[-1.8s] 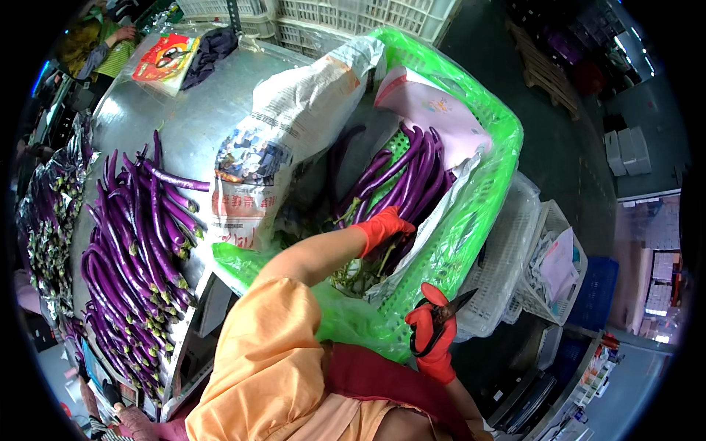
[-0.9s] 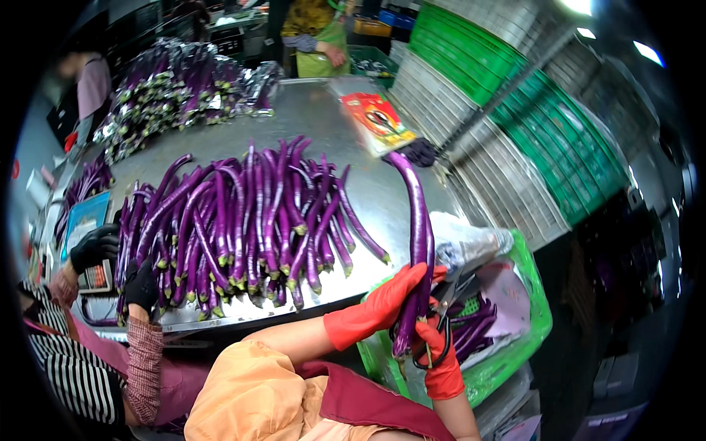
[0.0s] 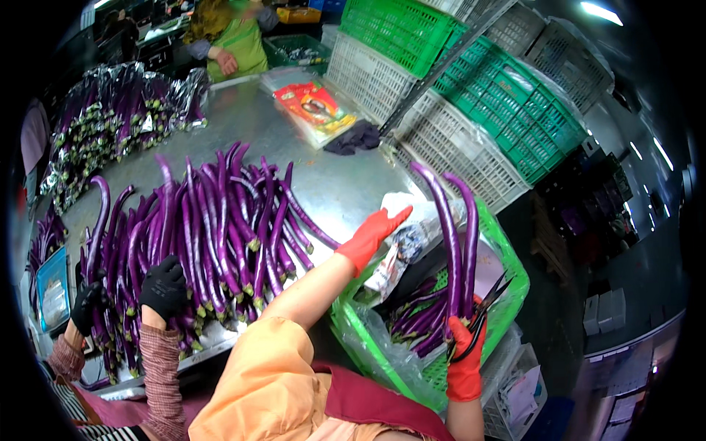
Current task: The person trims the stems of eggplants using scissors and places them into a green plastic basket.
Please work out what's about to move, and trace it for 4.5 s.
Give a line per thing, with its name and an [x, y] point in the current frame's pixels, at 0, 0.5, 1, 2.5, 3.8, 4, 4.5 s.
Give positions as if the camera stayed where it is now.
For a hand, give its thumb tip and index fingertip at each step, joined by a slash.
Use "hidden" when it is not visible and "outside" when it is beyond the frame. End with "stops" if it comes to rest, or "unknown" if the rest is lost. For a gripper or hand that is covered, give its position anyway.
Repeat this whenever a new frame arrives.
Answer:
black scissors: [481, 312] [431, 303] [436, 383] [422, 348] [443, 378] [449, 377] [442, 351]
curved purple eggplant: [452, 243] [420, 237] [417, 303] [398, 276] [450, 295] [463, 290] [440, 252]
long purple eggplant: [471, 243] [428, 243] [427, 296] [403, 281] [424, 304] [436, 300] [409, 267]
large printed newspaper sheet: [408, 237] [415, 237] [423, 226] [412, 229] [411, 228] [408, 226] [420, 238]
left hand: [411, 217]/[394, 216] [424, 225]/[425, 226] [401, 209]/[380, 215] [366, 209]/[393, 213] [373, 209]/[391, 220] [377, 203]/[395, 214] [346, 190]/[349, 161]
right hand: [451, 319]/[471, 295] [413, 299]/[431, 279] [421, 375]/[435, 353] [412, 346]/[422, 323] [455, 377]/[433, 372] [463, 376]/[442, 369] [455, 354]/[425, 352]

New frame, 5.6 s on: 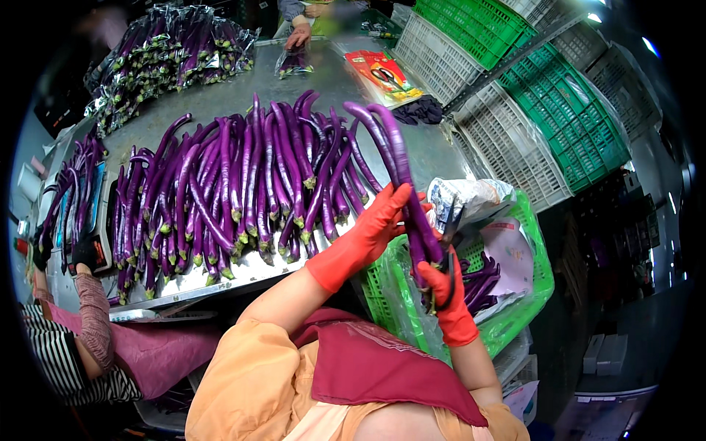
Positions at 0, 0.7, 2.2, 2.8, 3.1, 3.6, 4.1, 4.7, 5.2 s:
black scissors: [447, 248] [484, 320] [491, 326] [513, 287] [506, 287] [500, 297] [502, 344] [506, 318] [498, 353]
curved purple eggplant: [404, 182] [450, 167] [470, 205] [474, 214] [487, 223] [482, 241] [479, 222] [489, 258] [501, 262]
long purple eggplant: [395, 182] [470, 179] [483, 218] [490, 227] [501, 236] [502, 238] [495, 227] [507, 268] [514, 284]
left hand: [404, 187]/[416, 187] [462, 195]/[484, 165] [488, 225]/[494, 212] [492, 234]/[509, 227] [501, 251]/[516, 245] [498, 251]/[509, 250] [499, 216]/[515, 210] [514, 260]/[516, 266] [520, 267]/[520, 276]
right hand: [423, 264]/[430, 236] [466, 337]/[468, 298] [482, 337]/[485, 320] [501, 291]/[497, 271] [490, 290]/[490, 268] [484, 290]/[499, 268] [492, 343]/[494, 322] [499, 320]/[481, 307] [492, 357]/[486, 337]

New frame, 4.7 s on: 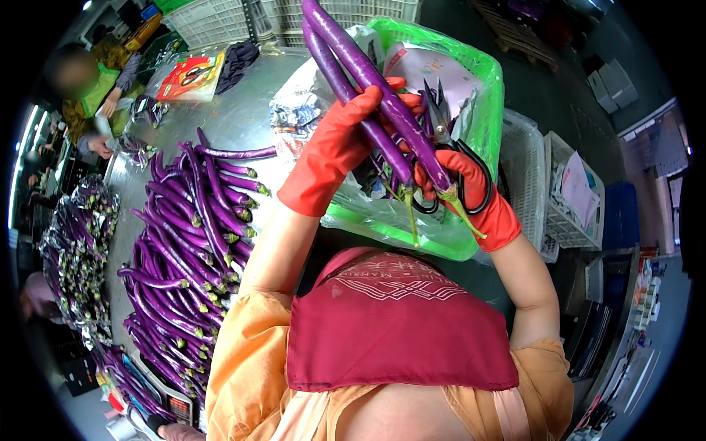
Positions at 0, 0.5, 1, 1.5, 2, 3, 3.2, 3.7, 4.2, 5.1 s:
black scissors: [446, 143] [479, 184] [544, 218] [498, 210] [467, 170] [473, 141] [495, 176] [500, 196] [502, 199] [484, 197]
curved purple eggplant: [359, 110] [385, 98] [430, 91] [414, 61] [316, 55] [136, 268] hidden hidden hidden hidden
long purple eggplant: [386, 99] [417, 103] [530, 131] hidden hidden hidden hidden hidden hidden hidden
white newspaper liner: hidden hidden hidden hidden hidden [454, 165] [454, 165] [454, 165] [457, 157] [446, 146]
left hand: [372, 88]/[400, 86] [400, 84]/[422, 89] [454, 84]/[470, 92] [396, 37]/[443, 46] [349, 71]/[353, 69] [128, 256]/[114, 259] [214, 129]/[222, 120] [468, 205]/[474, 193] [454, 170]/[451, 160] [439, 195]/[445, 183]
right hand: [440, 153]/[409, 158] [473, 196]/[451, 178] [525, 198]/[526, 179] [483, 230]/[480, 201] [454, 175]/[464, 170] [460, 145]/[455, 140] [481, 178]/[483, 167] [484, 192]/[487, 179] [485, 202]/[489, 183] [471, 202]/[479, 174]

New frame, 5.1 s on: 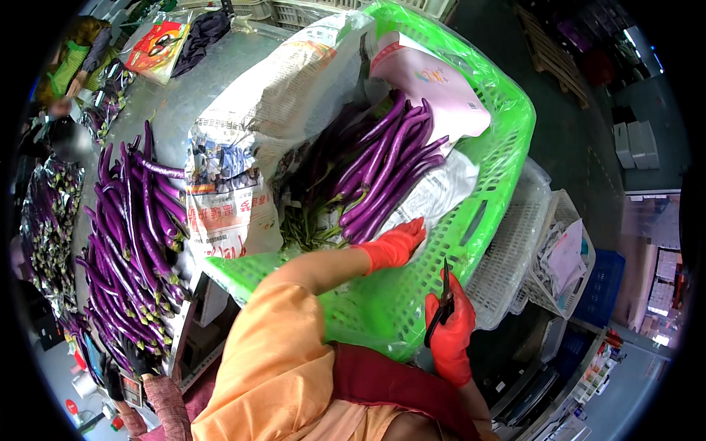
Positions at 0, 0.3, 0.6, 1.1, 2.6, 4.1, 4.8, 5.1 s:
black scissors: [443, 303] [441, 306] [439, 306] [438, 303] [462, 287] [200, 256] [198, 254] [200, 268]
dark purple eggplant: hidden hidden hidden hidden hidden [124, 169] [135, 188] [124, 186]
bright purple eggplant: hidden hidden hidden hidden hidden [141, 208] [134, 203] [127, 204]
hooked purple eggplant: hidden hidden hidden hidden hidden [110, 165] [128, 187] [112, 177]
white newspaper liner: [432, 198] [435, 204] [422, 211] stops
left hand: [410, 239]/[421, 225] [409, 225]/[417, 200] [394, 216]/[390, 188] [403, 198]/[386, 188] [393, 215]/[391, 191] [136, 220]/[164, 171] [129, 240]/[153, 203] [116, 254]/[146, 201]
right hand: [427, 300]/[449, 274] [428, 302]/[448, 275] [427, 301]/[445, 273] [425, 298]/[447, 273] [450, 286]/[445, 262] [183, 283]/[194, 225] [186, 288]/[197, 224] [192, 291]/[191, 237]

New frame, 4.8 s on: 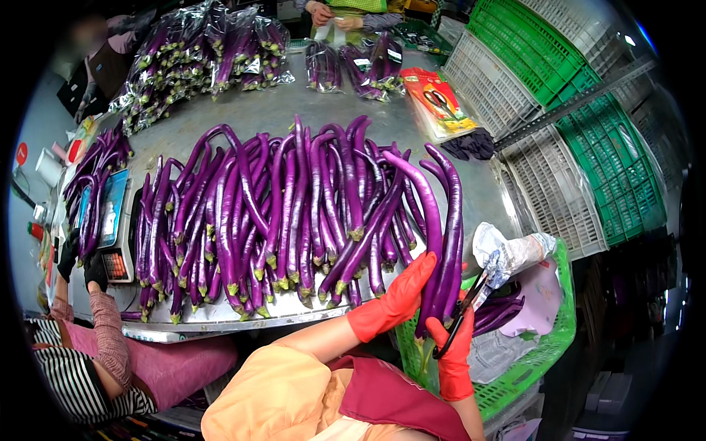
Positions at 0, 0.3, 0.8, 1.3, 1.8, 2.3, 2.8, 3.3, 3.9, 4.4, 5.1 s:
black scissors: [461, 312] [459, 321] [451, 337] [470, 336] [465, 356] [457, 357] [471, 382] [496, 431] outside outside [489, 440]
dark purple eggplant: [455, 232] [458, 225] [474, 240] [476, 269] [491, 262] [493, 268] [504, 293] [544, 373] outside [518, 425] [529, 395]
bright purple eggplant: [434, 232] [437, 230] [438, 236] [446, 272] [454, 262] [451, 267] [481, 299] [527, 371] [520, 380] [505, 377] [495, 297]
hooked purple eggplant: [445, 220] [449, 202] [457, 226] [464, 260] [472, 255] [476, 262] [516, 266] [567, 378] [556, 368] [543, 360] [538, 270]
left hand: [431, 258]/[454, 254] [437, 264]/[461, 252] [438, 279]/[457, 268] [463, 293]/[485, 289] [471, 334]/[497, 313] [465, 345]/[490, 323] [484, 353]/[499, 335] [518, 398]/[520, 386] [539, 382]/[539, 375] [521, 380]/[517, 376] [514, 302]/[503, 294]
right hand: [427, 322]/[456, 290] [428, 327]/[457, 297] [441, 331]/[474, 308] [445, 344]/[472, 313] [445, 355]/[469, 336] [441, 355]/[469, 339] [457, 367]/[490, 359] [490, 423]/[516, 415] outside outside [484, 431]/[503, 416]

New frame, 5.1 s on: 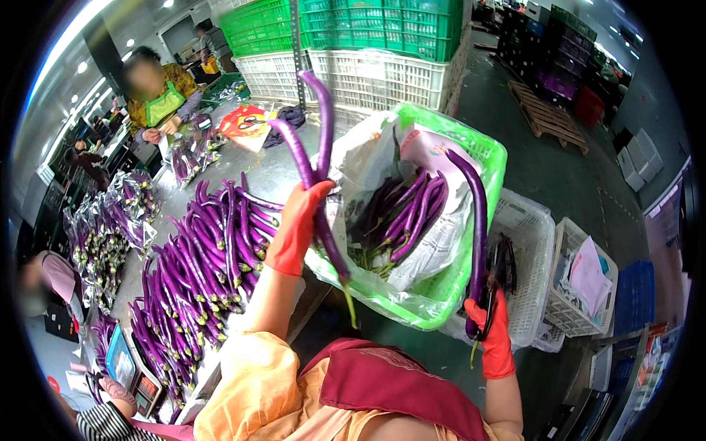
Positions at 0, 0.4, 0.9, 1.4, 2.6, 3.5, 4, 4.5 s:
black scissors: [491, 306] [404, 226] [366, 243] [373, 243] [385, 266] [517, 251] [416, 227] [505, 418]
dark purple eggplant: [480, 232] [374, 171] [339, 208] [355, 222] [358, 218] hidden hidden hidden
bright purple eggplant: [314, 198] [294, 203] [301, 197] [328, 182] [315, 192] [255, 182] [361, 127] [544, 387]
hooked purple eggplant: [325, 149] [305, 158] [291, 163] [319, 158] [304, 175] [259, 148] [372, 108] [501, 201]
large printed newspaper sheet: [355, 171] [355, 171] [335, 167] [351, 165] [344, 162] [349, 166] stops
left hand: [330, 186]/[327, 190] [307, 189]/[314, 193] [298, 170]/[309, 168] [329, 159]/[332, 163] [315, 170]/[322, 171] [269, 172]/[277, 172] [383, 158]/[399, 166] [485, 215]/[495, 219]
right hand: [468, 304]/[482, 274] [391, 226]/[399, 198] [364, 252]/[355, 221] [357, 247]/[363, 217] [374, 274]/[377, 240] [518, 228]/[516, 218] [391, 225]/[412, 196] [501, 408]/[515, 408]

